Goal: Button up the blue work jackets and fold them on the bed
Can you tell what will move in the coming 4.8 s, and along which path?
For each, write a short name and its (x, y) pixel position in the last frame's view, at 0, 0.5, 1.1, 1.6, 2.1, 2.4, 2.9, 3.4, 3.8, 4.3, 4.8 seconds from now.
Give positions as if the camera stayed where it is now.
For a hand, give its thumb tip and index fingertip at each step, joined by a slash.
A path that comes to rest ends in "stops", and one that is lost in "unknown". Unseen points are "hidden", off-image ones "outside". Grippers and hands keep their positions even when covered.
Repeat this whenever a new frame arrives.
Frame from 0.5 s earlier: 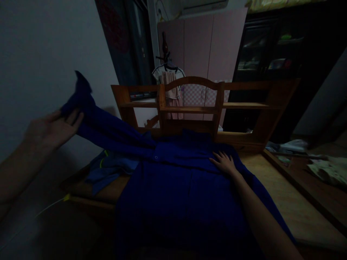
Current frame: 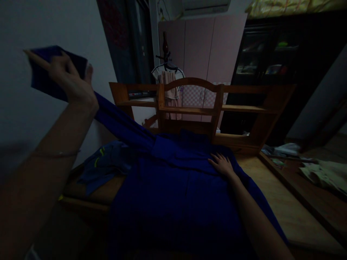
right hand: (210, 161)/(212, 154) (210, 160)/(212, 154) (233, 146)/(223, 149) (218, 154)/(218, 153) (229, 145)/(230, 143) (228, 146)/(230, 145) (230, 147)/(232, 142) (234, 149)/(238, 144) (233, 156)/(237, 150) (224, 150)/(221, 143) (210, 161)/(212, 153)

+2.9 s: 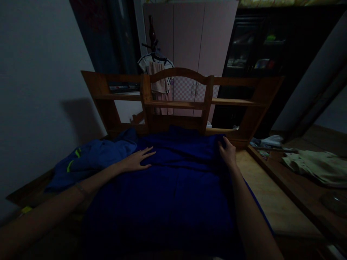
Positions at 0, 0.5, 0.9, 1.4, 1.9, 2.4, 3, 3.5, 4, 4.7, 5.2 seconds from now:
left hand: (149, 165)/(156, 153) (132, 164)/(140, 160) (152, 144)/(153, 143) (154, 146)/(149, 141) (156, 147)/(155, 136) (161, 150)/(160, 143) (160, 151)/(162, 146) stops
right hand: (220, 142)/(221, 136) (224, 143)/(228, 139) (222, 151)/(226, 145) (214, 146)/(210, 138) (200, 157)/(202, 149) stops

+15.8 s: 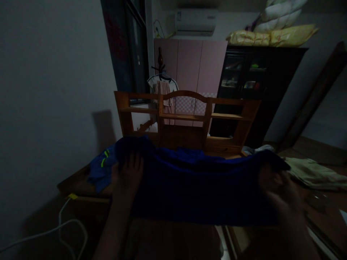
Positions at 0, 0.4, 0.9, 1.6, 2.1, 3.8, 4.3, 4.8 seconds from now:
dark blue work jacket: (195, 186) (188, 171) (188, 174) (188, 173) (188, 173) (198, 188) (225, 176) (205, 165)
left hand: (121, 161)/(131, 154) (149, 146)/(154, 144) (163, 154)/(162, 152) (161, 155)/(162, 151) (176, 159)/(179, 153) (187, 164)/(185, 162) (189, 131)/(187, 136) (178, 114)/(176, 117)
right hand: (271, 165)/(263, 158) (231, 152)/(227, 150) (219, 152)/(216, 151) (218, 163)/(218, 157) (197, 185)/(193, 171) unknown

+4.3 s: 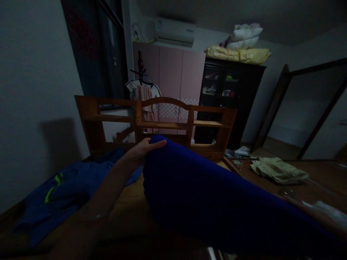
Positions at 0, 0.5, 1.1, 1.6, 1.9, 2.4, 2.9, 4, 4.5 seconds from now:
dark blue work jacket: (209, 199) (186, 187) (172, 193) (172, 193) (172, 193) (172, 193) (172, 193) (172, 193) (172, 201)
left hand: (166, 146)/(166, 150) (153, 126)/(151, 129) (120, 208)/(117, 201) (175, 188)/(173, 178) (168, 194)/(164, 181) (165, 193)/(159, 186) (165, 191)/(159, 182) (127, 235)/(146, 215) (111, 220)/(125, 202)

